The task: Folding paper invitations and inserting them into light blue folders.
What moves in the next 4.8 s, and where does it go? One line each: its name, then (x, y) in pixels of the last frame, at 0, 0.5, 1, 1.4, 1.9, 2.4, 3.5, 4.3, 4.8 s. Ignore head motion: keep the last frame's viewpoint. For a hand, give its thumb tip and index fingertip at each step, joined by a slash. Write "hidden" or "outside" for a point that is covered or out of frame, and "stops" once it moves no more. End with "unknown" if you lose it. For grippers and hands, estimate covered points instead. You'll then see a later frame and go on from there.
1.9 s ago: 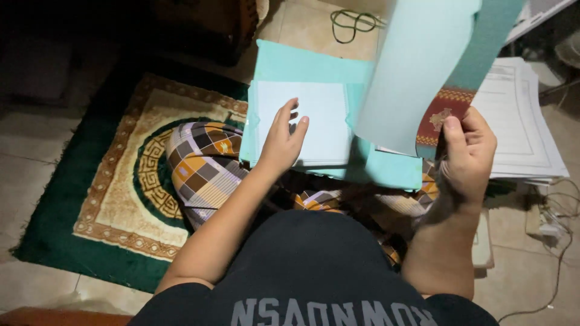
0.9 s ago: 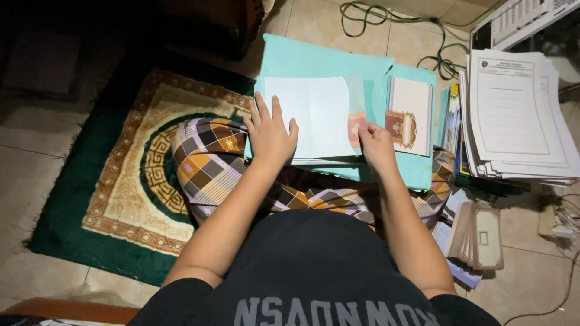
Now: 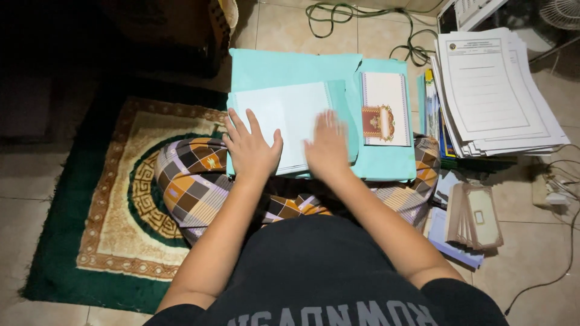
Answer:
left hand: (277, 132)/(248, 113) (274, 130)/(248, 111) (276, 129)/(247, 112) (288, 113)/(284, 93) (286, 113)/(281, 93) (289, 113)/(282, 93) (308, 134)/(303, 111) (257, 131)/(251, 116) (257, 132)/(252, 116)
right hand: (303, 142)/(320, 117) (313, 129)/(324, 106) (314, 123)/(326, 99) (318, 137)/(328, 113) (310, 113)/(321, 89) (311, 107)/(321, 84) (318, 132)/(327, 106) (382, 115)/(385, 120) (372, 122)/(385, 118)

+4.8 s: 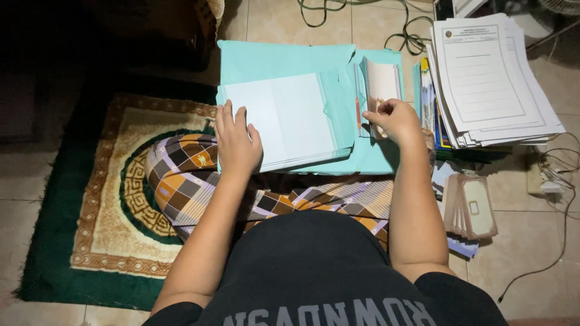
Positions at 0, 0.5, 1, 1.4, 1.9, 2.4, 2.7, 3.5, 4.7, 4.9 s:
teal and cream invitation card with maroon ornament: (377, 96) (388, 97) (312, 87) (286, 119) stops
left hand: (249, 126)/(244, 110) (249, 126)/(243, 109) (226, 123)/(219, 107) (250, 124)/(226, 104) (251, 123)/(245, 103) (275, 127)/(244, 105) (277, 127)/(243, 104) (286, 106)/(277, 85) (295, 106)/(285, 84) (293, 103)/(284, 82)
right hand: (367, 115)/(380, 111) (400, 104)/(401, 109) (365, 102)/(368, 91) (335, 124)/(337, 110) (320, 141)/(337, 113) (318, 127)/(315, 111) (311, 108)/(323, 84) (307, 108)/(317, 82) (317, 135)/(323, 112) (318, 137)/(322, 116)

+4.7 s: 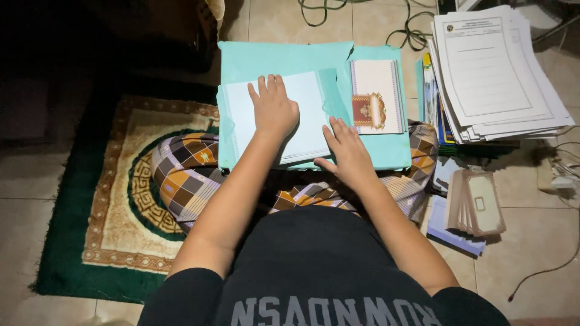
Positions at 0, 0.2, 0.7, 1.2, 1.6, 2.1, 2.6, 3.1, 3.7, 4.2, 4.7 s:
teal and cream invitation card with maroon ornament: (377, 97) (377, 97) (377, 97) (377, 97) (377, 93) (332, 92) (279, 124) (280, 124) stops
left hand: (295, 103)/(285, 82) (293, 101)/(284, 80) (294, 109)/(290, 88) (257, 130)/(259, 114) (241, 125)/(250, 115) (223, 123)/(221, 109) (247, 125)/(227, 107) (253, 125)/(236, 106) (264, 124)/(244, 107) (290, 93)/(285, 85) (288, 92)/(285, 87)
right hand: (317, 131)/(323, 108) (319, 133)/(323, 112) (307, 126)/(310, 102) (349, 109)/(369, 100) (385, 94)/(387, 100) (386, 96)/(385, 89) (330, 121)/(334, 105) (274, 166)/(281, 136) (311, 153)/(328, 118) (317, 162)/(327, 121) (311, 131)/(321, 105)

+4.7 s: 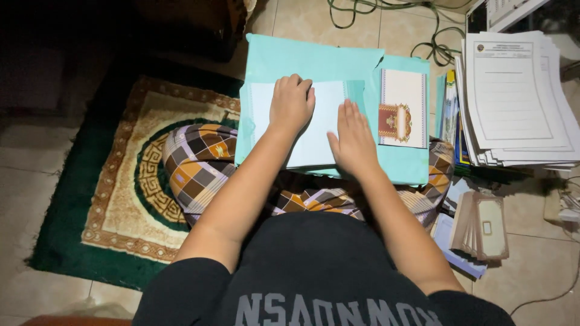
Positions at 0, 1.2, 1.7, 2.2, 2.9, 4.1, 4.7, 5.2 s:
teal and cream invitation card with maroon ornament: (403, 109) (403, 109) (403, 109) (403, 109) (403, 109) (403, 109) (403, 103) (416, 84)
left hand: (311, 90)/(309, 85) (315, 114)/(310, 91) (302, 104)/(298, 78) (301, 105)/(297, 82) (302, 106)/(298, 84) (295, 118)/(291, 95) (268, 114)/(266, 98) (266, 119)/(255, 98)
right hand: (328, 132)/(341, 107) (325, 110)/(339, 86) (329, 133)/(340, 107) (326, 108)/(339, 85) (327, 123)/(340, 99) (328, 125)/(340, 101) (381, 115)/(399, 117) (449, 100)/(447, 102)

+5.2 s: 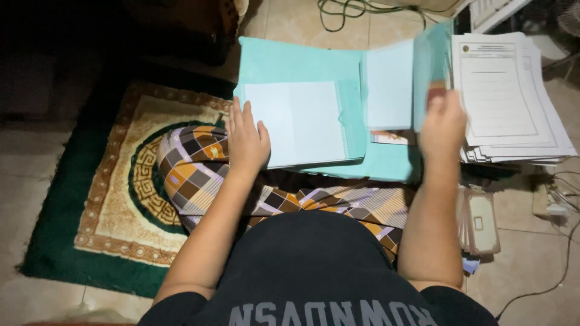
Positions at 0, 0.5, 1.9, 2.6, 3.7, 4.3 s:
teal and cream invitation card with maroon ornament: (406, 86) (321, 112) (300, 126) stops
left hand: (259, 123)/(247, 103) (233, 115)/(230, 106) (272, 119)/(236, 101) (309, 112)/(302, 88) (315, 115)/(299, 90) (315, 116)/(299, 90)
right hand: (438, 100)/(437, 103) (357, 130)/(370, 111) (326, 135)/(324, 126) (315, 132)/(324, 115) (318, 108)/(329, 83) (321, 110)/(332, 86)

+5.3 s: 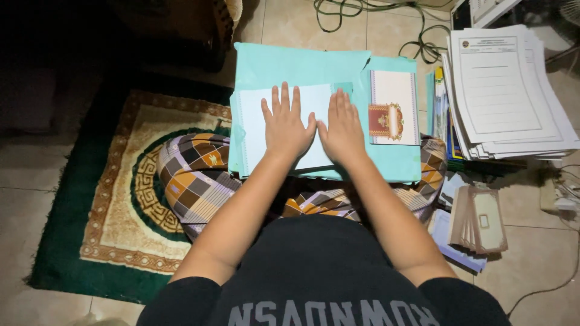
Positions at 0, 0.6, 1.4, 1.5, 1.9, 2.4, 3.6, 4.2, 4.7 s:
teal and cream invitation card with maroon ornament: (394, 108) (394, 108) (394, 108) (394, 108) (394, 108) (394, 108) (394, 108) (394, 108) (384, 101)
left hand: (313, 114)/(296, 90) (303, 119)/(302, 97) (298, 102)/(291, 84) (298, 102)/(291, 84) (298, 102)/(291, 86) (307, 124)/(303, 103) (297, 104)/(290, 82) (271, 127)/(255, 105) (272, 128)/(257, 106)
right hand: (318, 120)/(334, 97) (322, 131)/(335, 106) (316, 128)/(329, 103) (319, 150)/(330, 125) (316, 107)/(328, 83) (319, 120)/(329, 96) (321, 121)/(331, 97) (364, 123)/(385, 111) (389, 113)/(392, 111)

